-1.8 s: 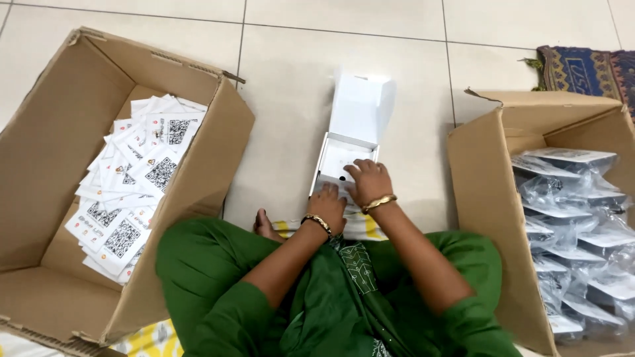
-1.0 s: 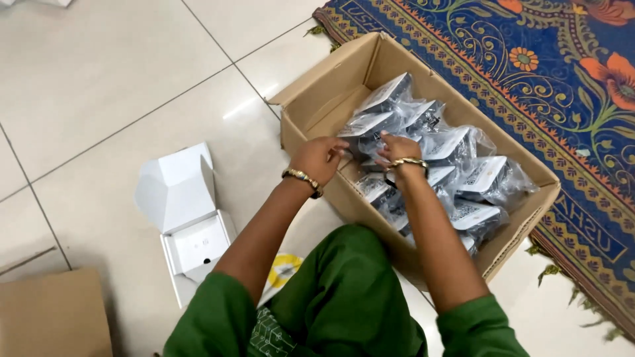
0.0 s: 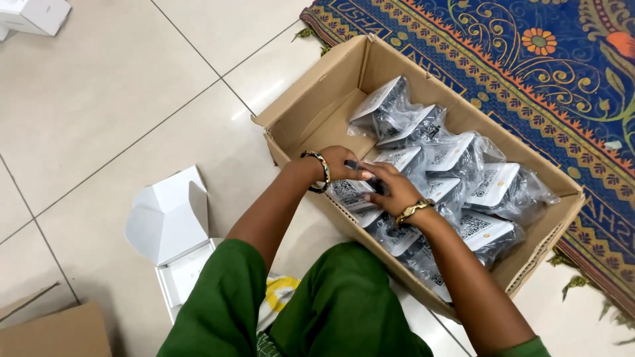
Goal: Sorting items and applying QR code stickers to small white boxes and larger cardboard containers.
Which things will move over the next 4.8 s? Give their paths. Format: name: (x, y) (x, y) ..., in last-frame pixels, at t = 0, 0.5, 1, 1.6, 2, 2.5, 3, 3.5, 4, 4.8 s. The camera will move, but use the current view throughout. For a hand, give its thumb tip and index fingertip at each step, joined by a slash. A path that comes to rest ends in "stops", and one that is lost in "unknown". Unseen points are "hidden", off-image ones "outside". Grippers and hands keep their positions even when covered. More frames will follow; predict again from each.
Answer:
plastic-wrapped QR speaker device: (355, 190) (361, 170) outside (240, 301) (215, 262) (213, 262) (231, 256) (268, 234) (268, 234) hidden
white QR code sticker: hidden hidden hidden hidden hidden hidden hidden outside outside (178, 285)
left hand: (368, 179)/(355, 169) (347, 140)/(353, 128) outside (183, 321)/(195, 313) (161, 273)/(170, 283) (164, 312)/(125, 294) (198, 320)/(179, 294) outside outside (174, 307)/(157, 275)
right hand: (366, 197)/(363, 163) (386, 170)/(382, 130) (313, 350)/(304, 332) (215, 306)/(221, 307) (188, 272)/(208, 257) (187, 299)/(183, 265) (203, 309)/(196, 277) outside outside (204, 261)/(201, 238)

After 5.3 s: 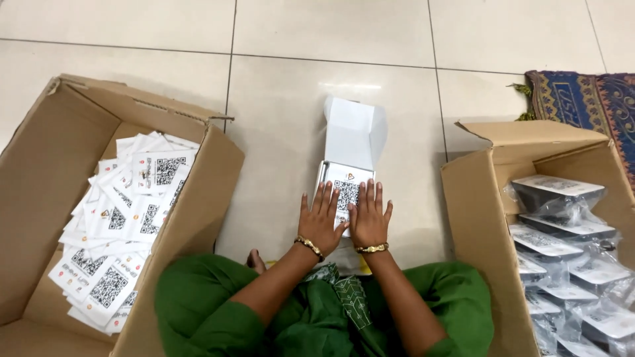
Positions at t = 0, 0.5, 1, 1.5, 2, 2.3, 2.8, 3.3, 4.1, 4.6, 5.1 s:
small white product box: (345, 193) (345, 193) (344, 192) (352, 201) (348, 203) (348, 210) (354, 214) (356, 224) outside outside hidden
white QR code sticker: (345, 195) (346, 196) (345, 198) (339, 224) hidden hidden hidden hidden hidden hidden hidden
left hand: (347, 222)/(335, 189) (346, 220)/(332, 188) (343, 219)/(334, 191) (331, 197)/(330, 156) (291, 196)/(324, 182) (331, 219)/(318, 190) (323, 239)/(307, 235) (317, 243)/(325, 204) (352, 75)/(368, 42) (339, 238)/(325, 219) outside
right hand: (352, 204)/(364, 183) (385, 163)/(389, 163) (386, 157)/(387, 143) (367, 222)/(383, 179) (394, 226)/(377, 190) (396, 229)/(372, 195) (358, 250)/(362, 238) (354, 256)/(361, 218) (393, 93)/(386, 71) (369, 239)/(363, 226) (306, 299)/(298, 280)

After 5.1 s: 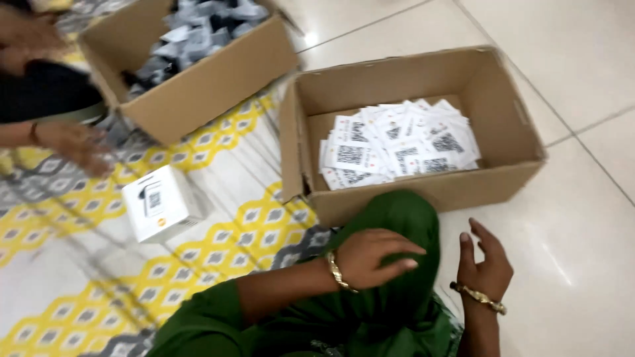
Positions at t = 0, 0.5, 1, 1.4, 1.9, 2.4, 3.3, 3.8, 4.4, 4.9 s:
small white product box: (161, 203) (161, 203) (184, 209) (306, 153) (579, 248) (573, 283) (591, 287) (580, 295) (589, 295) (589, 295)
left hand: (411, 268)/(420, 254) (144, 224)/(125, 228) (173, 242)/(170, 233) (245, 169)/(244, 139) (598, 193)/(631, 160) (484, 279)/(494, 272) (512, 292)/(539, 289) (511, 292)/(536, 292) outside outside
right hand: (466, 233)/(475, 220) (199, 229)/(204, 204) (199, 246)/(213, 201) (326, 215)/(362, 179) (608, 299)/(588, 279) (547, 289)/(511, 295) outside (552, 297)/(566, 290) outside outside

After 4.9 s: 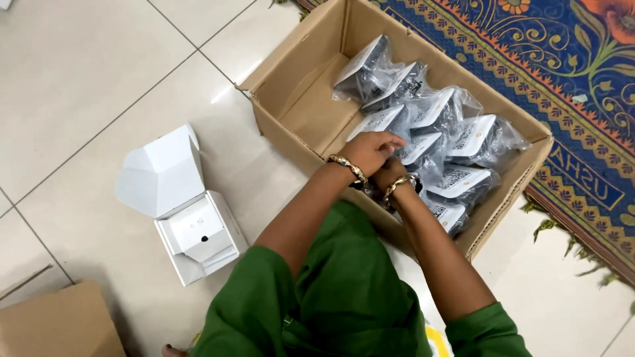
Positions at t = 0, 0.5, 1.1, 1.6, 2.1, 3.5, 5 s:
plastic-wrapped QR speaker device: (382, 169) (391, 176) (232, 222) (193, 205) (194, 202) (186, 232) hidden
white QR code sticker: hidden hidden hidden hidden hidden outside (175, 210)
left hand: (392, 149)/(403, 145) (420, 152)/(434, 124) (194, 213)/(205, 202) (162, 210)/(147, 198) (214, 235)/(180, 207) outside (172, 249)/(161, 225)
right hand: (369, 165)/(375, 166) (438, 164)/(421, 140) (239, 204)/(239, 196) (197, 193)/(217, 174) (213, 217)/(217, 180) outside (202, 213)/(202, 195)

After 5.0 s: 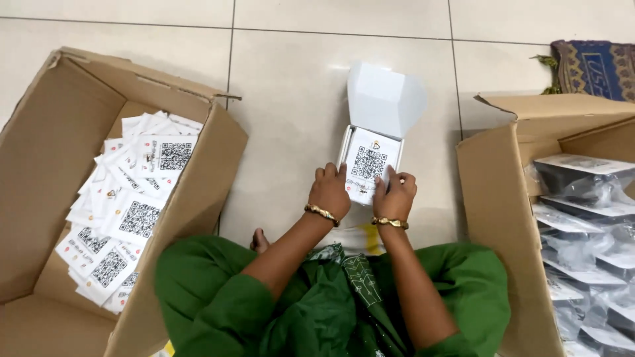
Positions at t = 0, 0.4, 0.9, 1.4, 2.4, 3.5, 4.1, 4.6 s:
small white product box: (371, 164) (371, 164) (362, 161) (364, 159) (370, 173) (364, 168) outside outside
white QR code sticker: (370, 165) (361, 155) (362, 158) (363, 159) hidden hidden hidden hidden
left hand: (340, 191)/(342, 165) (355, 186)/(350, 155) (358, 188)/(351, 156) (346, 159)/(311, 118) (315, 174)/(343, 158) (330, 194)/(344, 174) (355, 60)/(372, 35) (336, 155)/(334, 136)
right hand: (379, 181)/(390, 167) (369, 173)/(375, 149) (440, 89)/(407, 103) (404, 158)/(412, 114) (426, 203)/(395, 168) (374, 202)/(376, 174) (437, 78)/(421, 62) (397, 140)/(394, 129)

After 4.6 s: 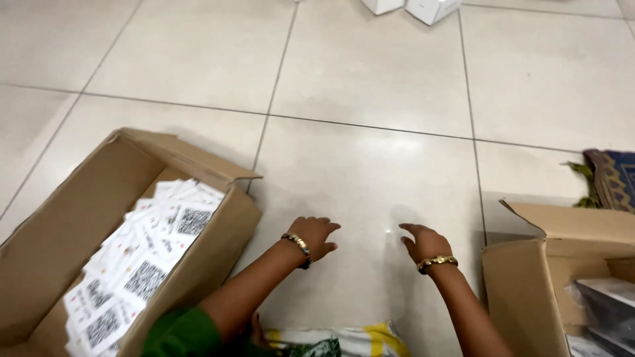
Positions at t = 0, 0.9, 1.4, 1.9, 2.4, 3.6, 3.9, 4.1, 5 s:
small white product box: hidden outside outside (356, 253) (395, 259) (398, 272) (393, 285) (396, 279) (435, 342)
left hand: (334, 247)/(336, 226) outside outside (341, 253)/(303, 222) (347, 278)/(346, 279) (374, 307)/(385, 287) (374, 307)/(380, 293) (373, 312)/(378, 297) outside
right hand: (403, 239)/(402, 226) outside outside (373, 292)/(374, 274) (390, 281)/(383, 290) (418, 294)/(414, 289) (448, 227)/(468, 207) (393, 290)/(396, 264) (595, 352)/outside

